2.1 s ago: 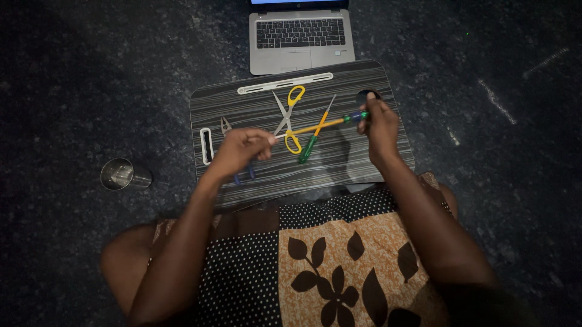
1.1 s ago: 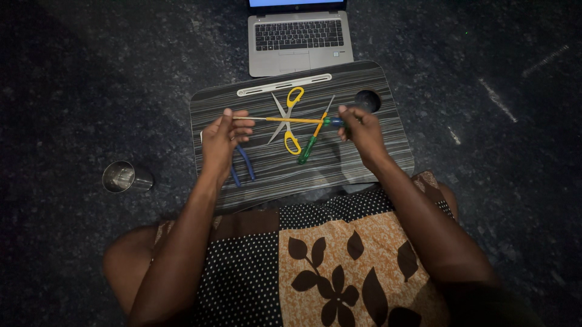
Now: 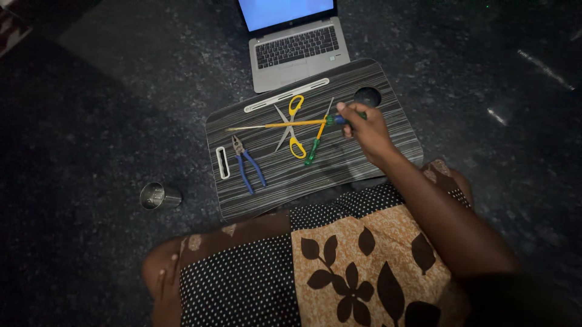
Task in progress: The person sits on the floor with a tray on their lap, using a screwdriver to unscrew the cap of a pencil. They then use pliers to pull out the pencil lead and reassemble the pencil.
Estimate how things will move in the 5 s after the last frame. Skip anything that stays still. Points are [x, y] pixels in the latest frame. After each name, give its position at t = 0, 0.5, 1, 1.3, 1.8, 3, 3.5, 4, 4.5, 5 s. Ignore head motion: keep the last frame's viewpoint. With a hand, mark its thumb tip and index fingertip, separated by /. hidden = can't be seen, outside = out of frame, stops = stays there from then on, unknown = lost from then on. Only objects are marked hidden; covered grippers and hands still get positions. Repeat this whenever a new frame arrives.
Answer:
long yellow screwdriver with green and blue handle: [296, 124] [296, 122] [294, 126] [292, 128] [295, 127] [285, 141] [330, 146] [272, 141] [290, 149] [323, 145]
left hand: [193, 280]/[188, 259] [185, 250]/[178, 231] [184, 252]/[178, 239] [189, 262]/[178, 244] [185, 262]/[176, 247] [289, 157]/[296, 159] [313, 178]/[316, 162] [246, 136]/[256, 132] [295, 153]/[301, 159] [310, 168]/[316, 148]
right hand: [340, 106]/[341, 119] [339, 107]/[341, 120] [333, 110]/[334, 121] [331, 111]/[332, 123] [331, 110]/[332, 123] [312, 141]/[308, 141] [353, 100]/[350, 113] [323, 145]/[320, 147] [311, 154]/[307, 157] [339, 103]/[340, 117]

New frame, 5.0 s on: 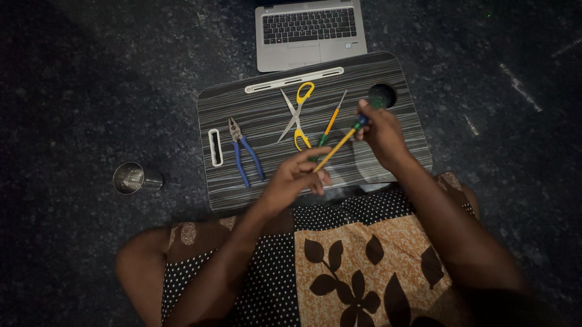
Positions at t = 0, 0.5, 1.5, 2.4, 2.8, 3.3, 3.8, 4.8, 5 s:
long yellow screwdriver with green and blue handle: [336, 148] [334, 144] [320, 150] [325, 150] [327, 153] [322, 156] [321, 161] [296, 146] [290, 141]
left hand: [322, 174]/[329, 151] [311, 162]/[320, 151] [249, 130]/[276, 139] [232, 129]/[264, 132] [234, 129]/[268, 133] [236, 130]/[270, 133] [243, 131]/[276, 137] [271, 132]/[310, 136] [263, 130]/[302, 135]
right hand: [361, 104]/[358, 119] [371, 101]/[366, 107] [364, 112]/[358, 124] [372, 116]/[364, 120] [369, 119]/[362, 122] [365, 119]/[358, 124] [359, 121]/[350, 128] [344, 119]/[341, 131] [332, 140]/[329, 146]

